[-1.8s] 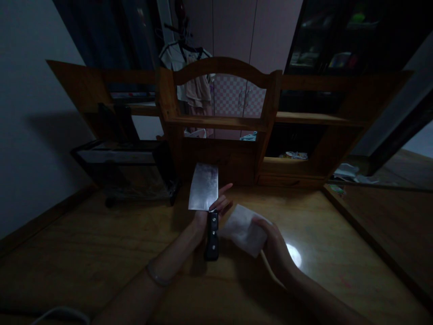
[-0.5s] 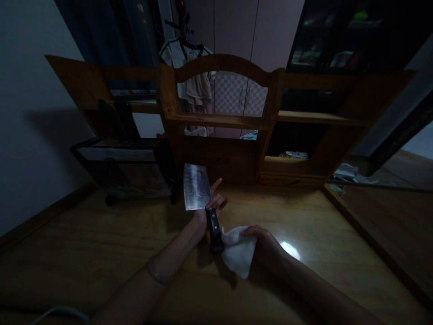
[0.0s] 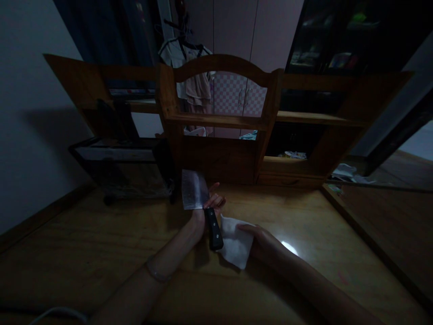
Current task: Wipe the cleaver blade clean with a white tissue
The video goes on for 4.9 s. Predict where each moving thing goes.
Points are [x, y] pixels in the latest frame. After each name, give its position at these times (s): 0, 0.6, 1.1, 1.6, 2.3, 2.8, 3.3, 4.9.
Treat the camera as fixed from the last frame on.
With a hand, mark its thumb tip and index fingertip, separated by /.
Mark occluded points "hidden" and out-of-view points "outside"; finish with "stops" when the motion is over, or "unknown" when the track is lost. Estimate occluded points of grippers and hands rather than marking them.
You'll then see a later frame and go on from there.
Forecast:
steel cleaver with black handle: [200, 200] [201, 199] [200, 197] [199, 198] [195, 195] [192, 195] [191, 193] [198, 195]
white tissue: [235, 241] [228, 255] [225, 256] [225, 261] [226, 249] [230, 246] [235, 236] [232, 256]
left hand: [209, 190]/[215, 183] [209, 189]/[216, 185] [208, 187]/[215, 185] [210, 191]/[214, 188] [206, 186]/[214, 187] [202, 184]/[211, 187] [201, 184]/[209, 185] [207, 187]/[212, 189]
right hand: [237, 227]/[230, 227] [234, 252]/[230, 253] [234, 258]/[223, 243] [235, 261]/[225, 256] [236, 253]/[227, 245] [240, 250]/[222, 241] [244, 240]/[236, 239] [241, 246]/[239, 249]

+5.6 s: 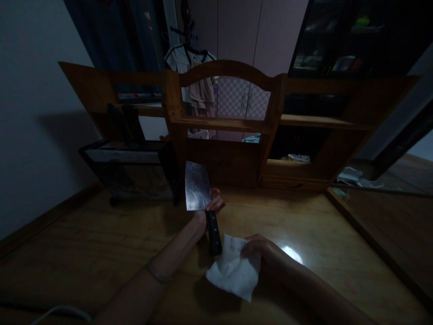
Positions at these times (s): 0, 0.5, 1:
steel cleaver with black handle: [202, 199] [205, 199] [212, 201]
white tissue: [235, 267] [235, 269] [245, 269]

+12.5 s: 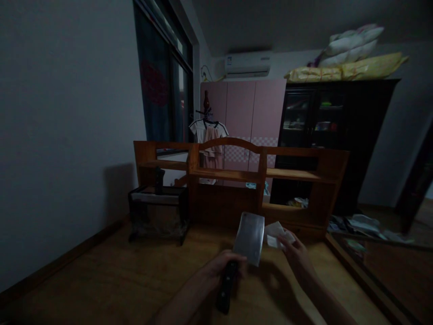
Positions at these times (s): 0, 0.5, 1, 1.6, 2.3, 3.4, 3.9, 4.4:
steel cleaver with black handle: [246, 251] [250, 255] [246, 260] [246, 261] [245, 262] [243, 260] stops
white tissue: [277, 236] [286, 236] [277, 226] [276, 239] [269, 255] [270, 262] [270, 255] [266, 243]
left hand: [245, 259]/[244, 261] [251, 263]/[252, 255] [252, 272]/[251, 262] [253, 274]/[251, 258] [253, 273]/[253, 258] [250, 273]/[250, 259] [251, 269]/[249, 257] [252, 270]/[251, 255]
right hand: [279, 237]/[277, 230] [297, 236]/[290, 230] [280, 241]/[278, 227] [285, 241]/[283, 229] [273, 270]/[270, 248] unknown

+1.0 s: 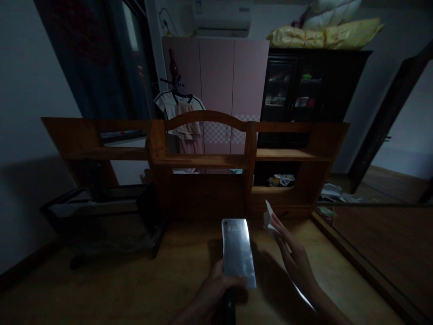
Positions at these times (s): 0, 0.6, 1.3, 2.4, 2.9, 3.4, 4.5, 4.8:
steel cleaver with black handle: [237, 265] [237, 265] [237, 267] [235, 265] [235, 260] [235, 261] [243, 279] [243, 281]
white tissue: [270, 218] [268, 230] [264, 255] [266, 264] [264, 251] [260, 240] [264, 232] [259, 237]
left hand: [246, 281]/[243, 263] [247, 283]/[243, 258] [248, 283]/[245, 259] [245, 282]/[242, 261] [245, 277]/[240, 257] [247, 279]/[243, 255] [254, 303]/[253, 272] [254, 302]/[251, 274]
right hand: [277, 237]/[272, 220] [281, 234]/[276, 220] [273, 279]/[267, 249] unknown

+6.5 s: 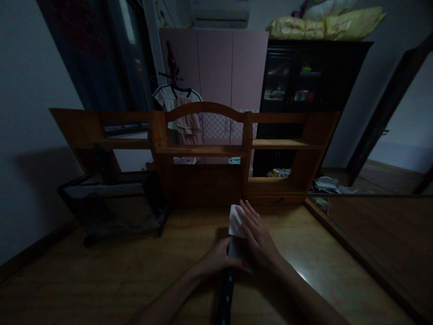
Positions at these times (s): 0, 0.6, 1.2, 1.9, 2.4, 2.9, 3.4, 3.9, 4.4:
white tissue: [239, 221] [247, 218] [248, 216] [245, 214] [264, 202] [239, 219] [252, 215] [245, 219] [233, 231]
right hand: [245, 225]/[239, 208] [241, 228]/[237, 211] [242, 227]/[237, 210] [241, 226]/[237, 209] [261, 212]/[259, 197] [237, 231]/[229, 214] [250, 223]/[245, 206] [242, 230]/[235, 213] [235, 239]/[225, 222]

